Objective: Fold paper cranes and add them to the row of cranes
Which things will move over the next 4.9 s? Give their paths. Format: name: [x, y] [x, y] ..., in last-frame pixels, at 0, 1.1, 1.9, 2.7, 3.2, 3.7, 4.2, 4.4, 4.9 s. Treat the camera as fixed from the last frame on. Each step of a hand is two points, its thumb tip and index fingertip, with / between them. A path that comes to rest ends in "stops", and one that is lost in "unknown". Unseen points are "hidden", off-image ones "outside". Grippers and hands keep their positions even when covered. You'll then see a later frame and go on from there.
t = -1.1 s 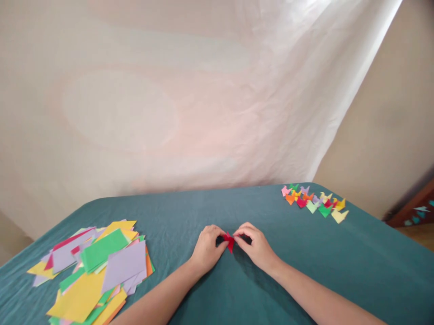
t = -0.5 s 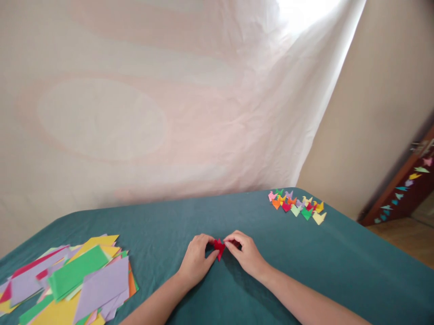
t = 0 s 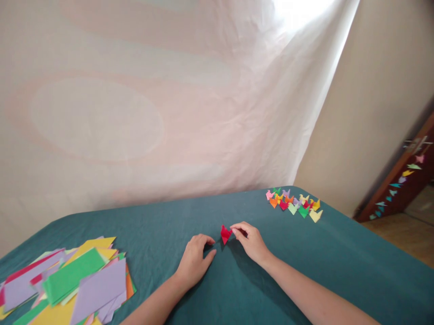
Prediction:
red paper crane: [225, 235] [261, 197] [263, 199] stops
left hand: [213, 251]/[215, 246] [212, 251]/[215, 247] [213, 251]/[216, 249] [212, 251]/[216, 250] [213, 253]/[216, 251] [213, 260]/[215, 255] [156, 266]/[158, 256] [103, 278]/[101, 269] [86, 297]/[81, 291]
right hand: [235, 230]/[230, 230] [268, 193]/[267, 194] [271, 193]/[271, 196] [272, 187]/[270, 188] [234, 226]/[231, 226] [222, 254]/[216, 254] stops

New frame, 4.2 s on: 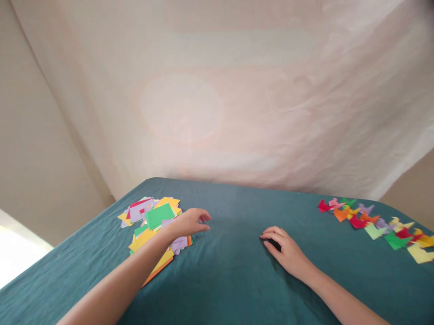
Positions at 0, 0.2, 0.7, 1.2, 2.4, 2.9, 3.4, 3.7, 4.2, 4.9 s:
lavender paper sheet: [176, 233] [176, 233] [173, 231] [190, 217] [252, 242] [257, 240] [259, 240] [258, 240] [257, 238] [256, 235]
left hand: [210, 228]/[211, 221] [176, 221]/[174, 215] [167, 229]/[163, 224] [183, 213]/[177, 218] [251, 225]/[246, 233] [252, 235]/[256, 230] [264, 270]/[264, 246] [260, 267]/[263, 249] [254, 251]/[256, 244] [275, 278]/[268, 244]
right hand: [267, 242]/[261, 240] [267, 242]/[260, 240] [267, 242]/[261, 240] [269, 241]/[262, 238] [267, 256]/[258, 257] [268, 255]/[263, 255] [268, 256]/[264, 258] [268, 256]/[265, 259] [261, 236]/[266, 245] [258, 232]/[261, 236]

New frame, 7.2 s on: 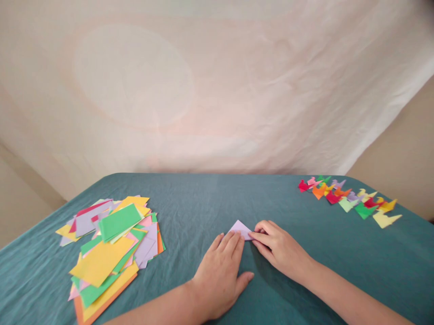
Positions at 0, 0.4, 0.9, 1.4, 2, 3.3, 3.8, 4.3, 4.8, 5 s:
lavender paper sheet: [239, 231] [242, 231] [242, 230] [241, 230] [240, 231] [248, 232] [253, 231] stops
left hand: [255, 275]/[248, 240] [256, 274]/[249, 240] [255, 275]/[250, 240] [255, 274]/[249, 240] [255, 275]/[248, 241] [246, 263]/[249, 234] [252, 230]/[252, 235] stops
right hand: [257, 241]/[250, 241] [265, 242]/[256, 234] [266, 232]/[255, 231] [261, 240]/[250, 237] [244, 221]/[240, 220] [250, 222]/[249, 228] [259, 223]/[257, 227] stops

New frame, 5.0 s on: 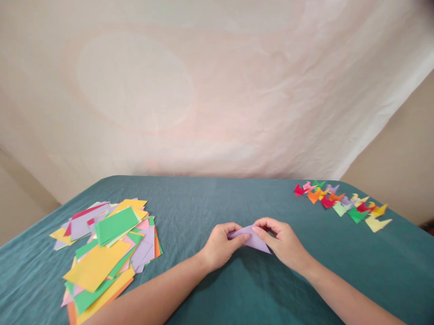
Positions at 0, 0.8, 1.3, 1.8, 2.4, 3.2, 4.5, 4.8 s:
lavender paper sheet: [251, 237] [248, 234] [248, 231] [248, 231] [248, 231] [241, 223] [240, 221] [240, 215]
left hand: [249, 235]/[247, 242] [247, 234]/[246, 240] [246, 232]/[245, 237] [245, 233]/[245, 237] [245, 233]/[245, 237] [238, 223]/[238, 226] [239, 223]/[237, 219] [249, 233]/[246, 229]
right hand: [256, 229]/[253, 231] [252, 230]/[251, 236] [249, 238]/[251, 243] [247, 238]/[252, 248] [247, 239]/[252, 248] [254, 235]/[260, 243] [251, 230]/[257, 240] [252, 228]/[253, 238]

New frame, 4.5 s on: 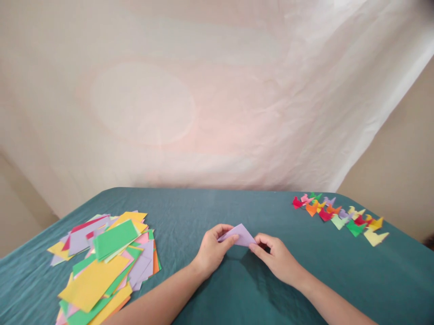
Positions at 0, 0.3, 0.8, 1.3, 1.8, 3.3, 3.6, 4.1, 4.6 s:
lavender paper sheet: [239, 235] [239, 229] [240, 232] [244, 228] [245, 228] [240, 228] [237, 235] [240, 250] [242, 243]
left hand: [238, 236]/[237, 232] [249, 247]/[245, 243] [245, 241]/[245, 238] [232, 230]/[229, 238] [228, 226]/[226, 234] [234, 239]/[231, 219] [236, 246]/[233, 226] [244, 254]/[246, 255] [239, 248]/[238, 254]
right hand: [251, 244]/[257, 255] [251, 242]/[253, 253] [251, 244]/[255, 255] [255, 240]/[260, 251] [257, 239]/[261, 250] [255, 242]/[259, 252] [254, 245]/[255, 254] [251, 254]/[248, 258] [252, 248]/[254, 255]

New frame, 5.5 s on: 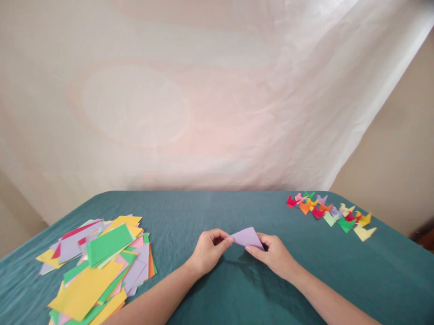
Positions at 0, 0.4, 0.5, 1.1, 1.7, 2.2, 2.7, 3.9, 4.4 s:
lavender paper sheet: [248, 237] [242, 229] [241, 227] [241, 227] [245, 235] [242, 238] [241, 240] [242, 246] [240, 244]
left hand: [233, 239]/[232, 245] [229, 233]/[228, 237] [228, 231]/[227, 237] [226, 229]/[226, 237] [228, 233]/[231, 242] [235, 249]/[238, 225] [236, 254]/[240, 230] [228, 252]/[233, 253] [237, 252]/[234, 256]
right hand: [249, 247]/[249, 250] [253, 240]/[257, 249] [254, 239]/[256, 247] [256, 235]/[253, 238] [256, 239]/[256, 233] [251, 247]/[245, 246] [250, 250]/[240, 241] [256, 249]/[249, 253] [255, 251]/[251, 255]

